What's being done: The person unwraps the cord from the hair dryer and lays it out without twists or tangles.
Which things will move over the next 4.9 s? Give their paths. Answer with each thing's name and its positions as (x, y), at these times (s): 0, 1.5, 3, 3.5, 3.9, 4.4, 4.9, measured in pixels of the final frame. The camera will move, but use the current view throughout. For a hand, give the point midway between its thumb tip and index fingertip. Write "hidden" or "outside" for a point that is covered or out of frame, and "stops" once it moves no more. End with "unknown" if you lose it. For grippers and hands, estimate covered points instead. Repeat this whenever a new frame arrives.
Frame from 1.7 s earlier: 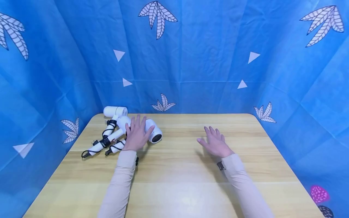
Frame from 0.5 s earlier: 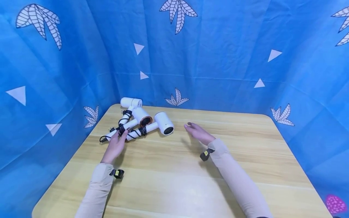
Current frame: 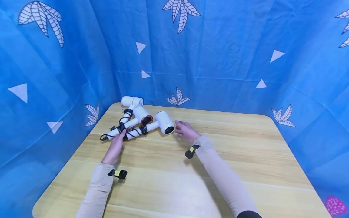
white hair dryer with black cord: (154, 125) (173, 125) (181, 134) (180, 146) (183, 149) (179, 141) (172, 129)
left hand: (119, 131) (139, 134) (152, 130) (170, 127) (173, 133) (166, 128) (154, 120)
right hand: (175, 122) (185, 120) (190, 123) (184, 127) (184, 127) (188, 128) (193, 131)

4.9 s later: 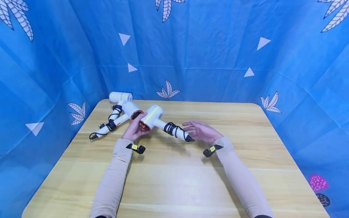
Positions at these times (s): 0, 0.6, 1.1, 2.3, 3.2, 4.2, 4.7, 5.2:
white hair dryer with black cord: (161, 124) (161, 120) (166, 120) (171, 121) stops
left hand: (144, 115) (143, 114) (147, 115) (153, 118) stops
right hand: (184, 124) (187, 119) (189, 119) (195, 119) (197, 121) (200, 116) (199, 116) (200, 119)

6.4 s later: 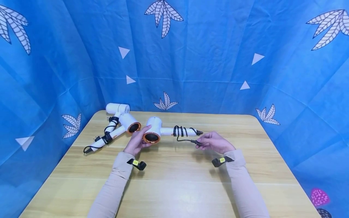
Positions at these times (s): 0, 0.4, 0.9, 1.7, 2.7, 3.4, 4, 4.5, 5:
right hand: (195, 142) (197, 143) (201, 140) (207, 132) (211, 124) (209, 125) (205, 131) (202, 137) (202, 140)

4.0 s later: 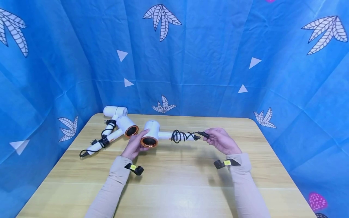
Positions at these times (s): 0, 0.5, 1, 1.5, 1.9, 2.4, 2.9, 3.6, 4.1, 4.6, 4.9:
right hand: (203, 133) (200, 140) (200, 143) (202, 143) (203, 141) (206, 138) (208, 134) (209, 129) (209, 127) stops

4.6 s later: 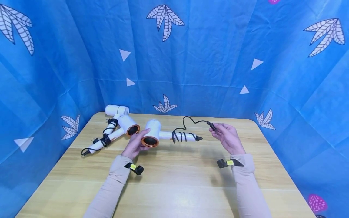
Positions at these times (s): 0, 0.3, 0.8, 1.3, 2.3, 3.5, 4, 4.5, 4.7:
right hand: (211, 125) (212, 124) (209, 127) (206, 131) (207, 135) (212, 130) stops

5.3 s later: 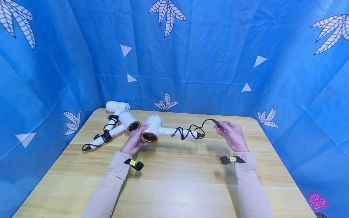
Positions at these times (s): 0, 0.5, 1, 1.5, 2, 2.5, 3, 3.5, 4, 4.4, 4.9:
right hand: (217, 123) (218, 121) (219, 120) (220, 119) (220, 123) (216, 127) (216, 128) (217, 126) (218, 123) (219, 120) (220, 116)

